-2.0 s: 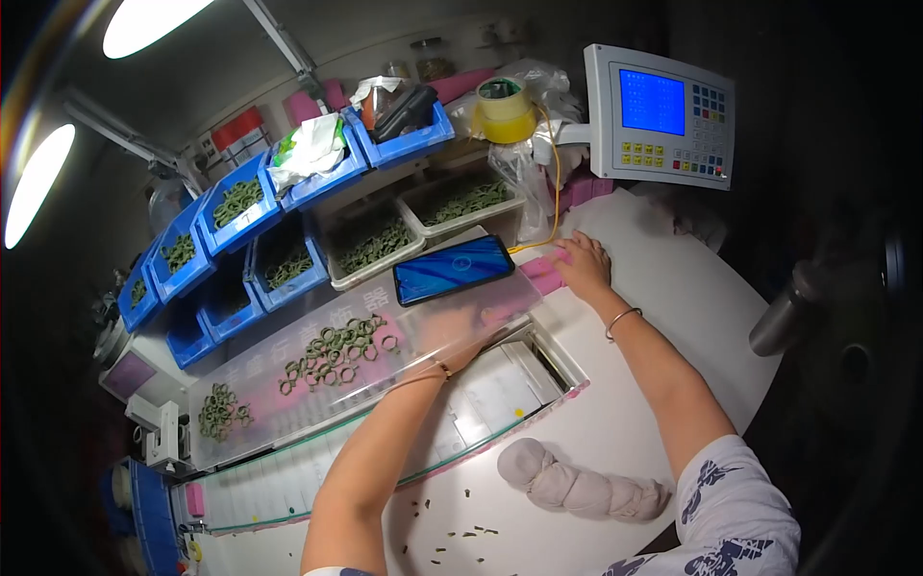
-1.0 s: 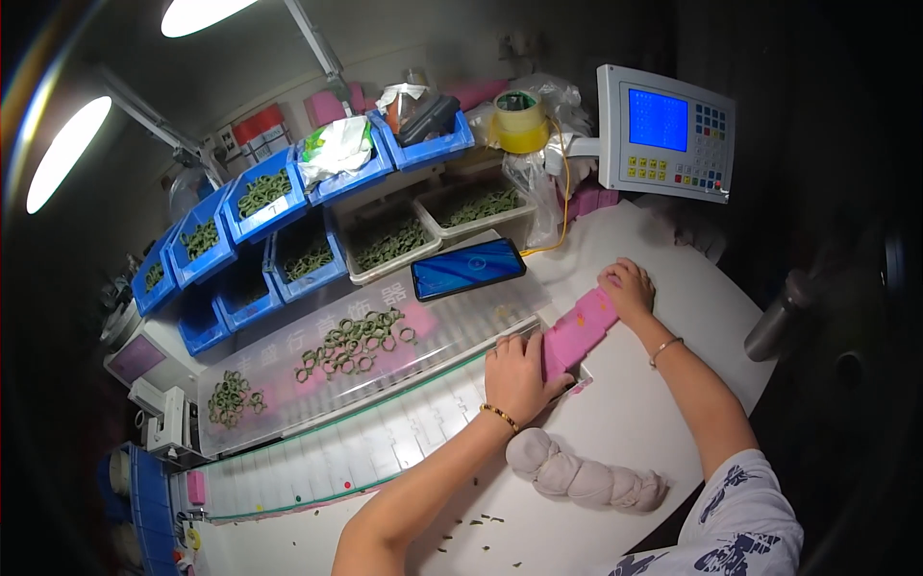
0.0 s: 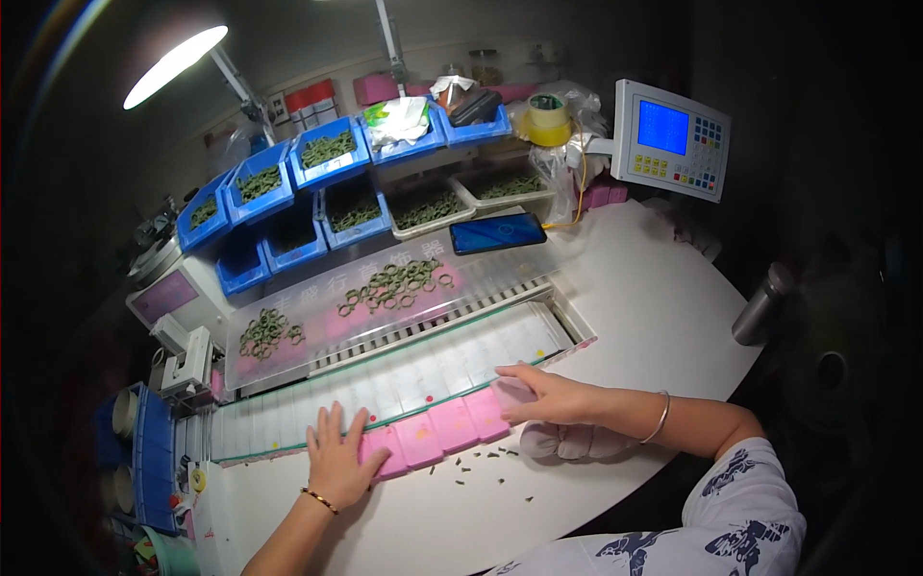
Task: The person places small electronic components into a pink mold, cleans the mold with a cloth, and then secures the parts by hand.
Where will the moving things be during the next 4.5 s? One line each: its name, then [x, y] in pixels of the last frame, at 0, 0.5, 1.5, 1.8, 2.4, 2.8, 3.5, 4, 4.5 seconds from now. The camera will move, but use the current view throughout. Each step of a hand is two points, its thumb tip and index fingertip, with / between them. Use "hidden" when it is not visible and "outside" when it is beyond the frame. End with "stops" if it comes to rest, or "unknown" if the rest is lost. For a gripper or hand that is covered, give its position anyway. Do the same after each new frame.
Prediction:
pale pink rubber mold: [515, 396] [460, 425] [446, 441] [435, 430] [417, 453] [434, 463] [446, 478] [444, 470] [457, 479]
pink rubber mold: [487, 415] [416, 430] stops
pink rubber mold: [453, 426] [381, 441] stops
pink rubber mold marked B: [418, 439] [357, 458] stops
pink rubber mold marked A: [384, 452] [330, 467] stops
small green wax ring piece: hidden hidden hidden [426, 437] [410, 448] [423, 458] [440, 426] [434, 427] hidden
left hand: [388, 455]/[360, 414] [420, 419]/[392, 379] [476, 472]/[446, 393] [441, 459]/[423, 387] [391, 416]/[414, 431] [415, 424]/[425, 443] [447, 441]/[457, 436] [439, 438]/[446, 429] [461, 447]/[466, 438]
right hand: [504, 419]/[501, 373] [481, 429]/[446, 392] [444, 468]/[434, 407] [455, 445]/[449, 389] [442, 484]/[424, 463] [446, 468]/[440, 454] [464, 451]/[462, 448] [463, 426]/[455, 417] [503, 327]/[503, 327]

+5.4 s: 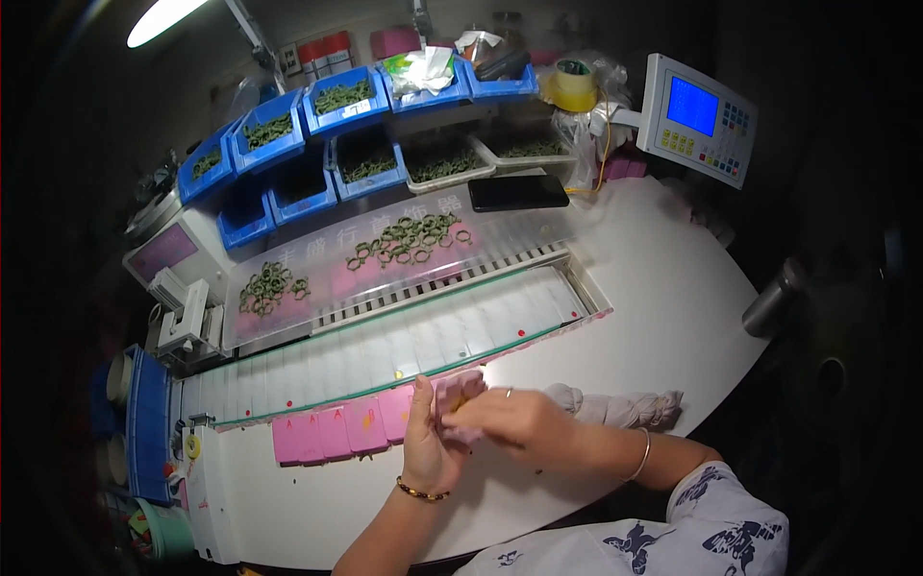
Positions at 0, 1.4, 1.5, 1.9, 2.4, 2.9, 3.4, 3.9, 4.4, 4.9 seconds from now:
pale pink rubber mold: [460, 405] [453, 432] [459, 430] [443, 435] [430, 436] [408, 424] [376, 418] [431, 419] [392, 390] [316, 354]
twisted white cloth pouch: [611, 410] [558, 342] [527, 409] [536, 350] [525, 358] [498, 437] [590, 362] stops
left hand: [421, 378]/[465, 373] [416, 390]/[467, 391] [421, 386]/[470, 390] [403, 392]/[455, 402] [389, 401]/[442, 408] [361, 423]/[398, 386] [330, 406]/[383, 389] [420, 416]/[417, 396] [420, 402]/[387, 378] [336, 359]/[307, 345]
right hand: [485, 436]/[452, 418] [563, 384]/[547, 334] [545, 416]/[511, 380] [553, 387]/[515, 352] [542, 405]/[498, 383] [515, 454]/[464, 446] [583, 377]/[555, 364] [458, 423]/[456, 396] [434, 390]/[433, 370] [459, 430]/[433, 368]

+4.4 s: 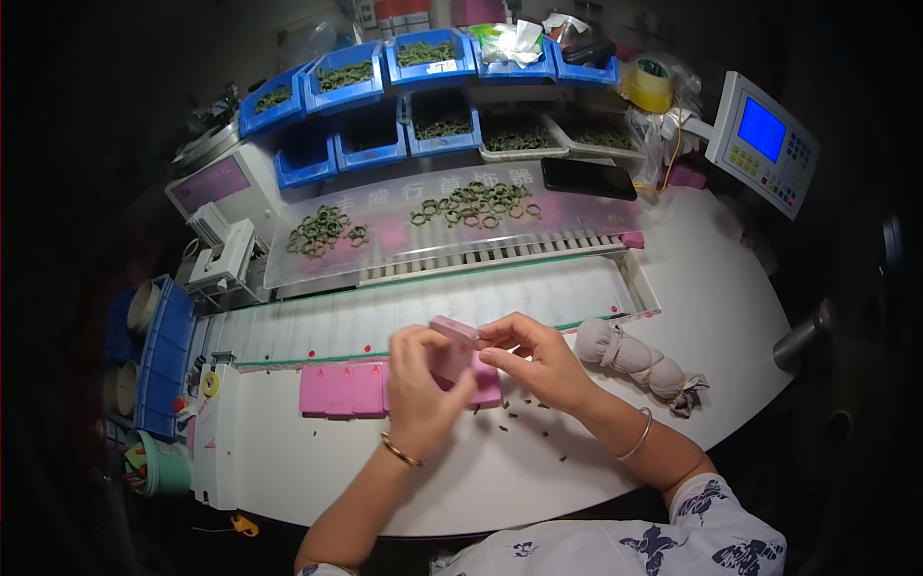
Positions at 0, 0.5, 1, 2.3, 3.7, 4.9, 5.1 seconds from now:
pale pink rubber mold: [454, 348] [366, 304] [327, 311] [327, 311] [327, 311] [327, 311] hidden
pink rubber mold: [486, 383] [492, 372] [522, 337] [491, 379] [502, 401] [507, 411] [504, 416]
small green wax ring piece: hidden hidden hidden [478, 374] [506, 355] [527, 359] [541, 355]
left hand: [466, 368]/[439, 338] [382, 313]/[355, 295] [514, 360]/[506, 304] [474, 332]/[491, 349] [504, 368]/[514, 360] [517, 380]/[515, 386] [520, 381]/[518, 385]
right hand: [487, 357]/[487, 337] [498, 403]/[484, 337] [508, 392]/[514, 309] [493, 411]/[489, 326] [513, 385]/[525, 381] [528, 360]/[513, 339] [538, 357]/[527, 347]

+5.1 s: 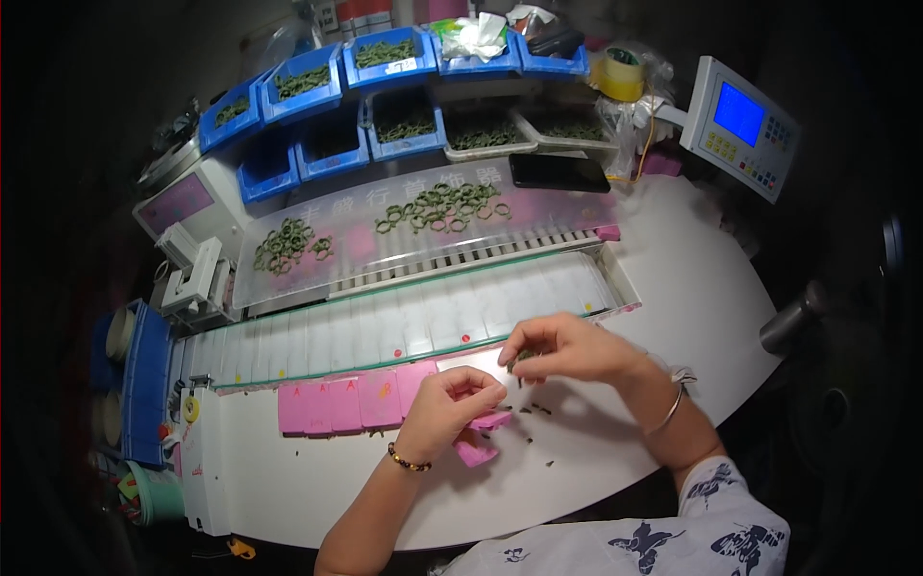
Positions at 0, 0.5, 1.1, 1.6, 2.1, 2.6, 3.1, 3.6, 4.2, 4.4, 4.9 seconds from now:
pink rubber mold: [480, 436] [480, 425] [527, 376] [467, 376] [486, 390] [468, 394] [454, 393] [468, 380] [424, 377] [456, 380] [456, 433]
twisted white cloth pouch: [642, 363] [642, 363] [642, 363] [642, 363] [612, 307] [574, 312] [551, 353] [529, 416] [606, 354] [616, 361] [616, 361]
left hand: [499, 389]/[498, 393] [477, 363]/[484, 373] [474, 349]/[505, 353] [428, 316]/[466, 344] [449, 332]/[492, 346] [424, 343]/[468, 352] [399, 352]/[448, 347] [420, 390]/[432, 336] [385, 346]/[432, 351] [430, 357]/[444, 347] [454, 437]/[465, 387]
right hand: [517, 364]/[504, 354] [564, 280]/[556, 258] [518, 404]/[497, 391] [576, 397]/[560, 368] [626, 339]/[611, 293] [589, 350]/[554, 315] [565, 400]/[520, 367] [537, 432]/[491, 413] [605, 355]/[580, 327] [529, 383]/[515, 346] [488, 383]/[472, 372]

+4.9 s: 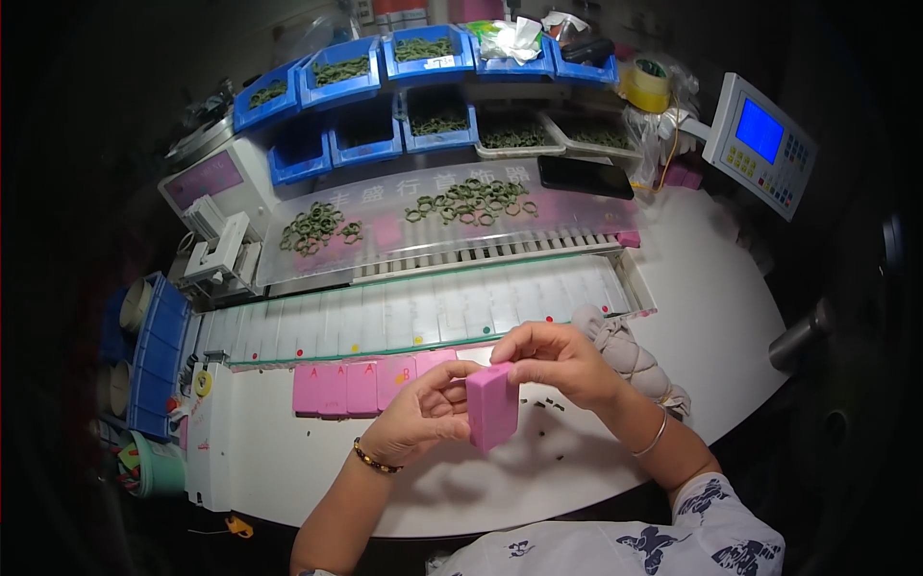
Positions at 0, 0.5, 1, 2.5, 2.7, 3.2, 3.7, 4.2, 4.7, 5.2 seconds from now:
pink rubber mold: [492, 405] [336, 317] [254, 316] [254, 316] [254, 316] [254, 316] [254, 316] [254, 316] [254, 316] hidden
pink rubber mold: [436, 363] [441, 380] [479, 347] [493, 345] [509, 351] [470, 387] [454, 376] [485, 414] [472, 391] [474, 392]
small green wax ring piece: hidden hidden hidden [495, 343] [508, 353] [462, 377] [476, 373] [474, 358] [478, 363] [501, 331]
left hand: [471, 424]/[484, 376] [344, 325]/[326, 313] [415, 323]/[427, 315] [511, 385]/[477, 334] [477, 361]/[486, 338] [449, 338]/[479, 356] [419, 325]/[443, 348] [482, 368]/[489, 367] [485, 367]/[485, 354] [484, 369]/[471, 329]
right hand: [508, 372]/[493, 361] [450, 403]/[439, 341] [485, 385]/[480, 309] [510, 353]/[502, 304] [516, 352]/[496, 320] [478, 402]/[474, 335] [496, 389]/[502, 378] [500, 380]/[502, 374] [501, 355]/[495, 362] [524, 340]/[530, 337]

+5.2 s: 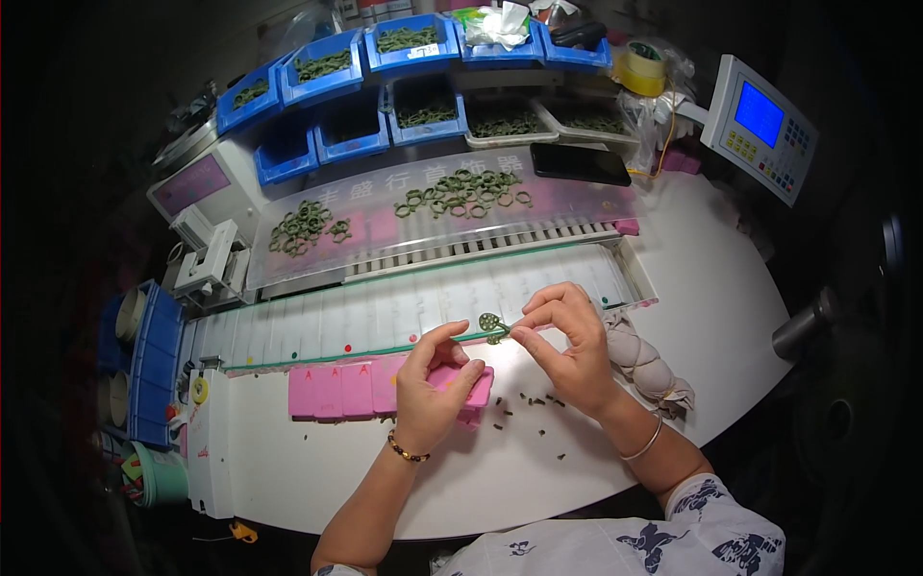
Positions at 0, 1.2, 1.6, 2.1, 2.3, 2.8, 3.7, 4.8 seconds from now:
pink rubber mold: [467, 392] [484, 382] [469, 360] [472, 385] [482, 394] [467, 397] [429, 393] [478, 378]
twisted white cloth pouch: [639, 359] [639, 359] [639, 359] [621, 349] [608, 332] [544, 383] [531, 390] [629, 364]
left hand: [479, 366]/[464, 325] [453, 343]/[489, 344] [426, 325]/[493, 331] [426, 327]/[497, 341] [436, 333]/[504, 345] [425, 345]/[482, 350] [371, 371]/[427, 334] [459, 372]/[467, 355]
right hand: [518, 336]/[524, 332] [496, 434]/[471, 409] [496, 437]/[463, 420] [616, 366]/[602, 313] [615, 357]/[589, 303] [564, 398]/[511, 369] [558, 413]/[505, 382] [506, 392]/[500, 352]

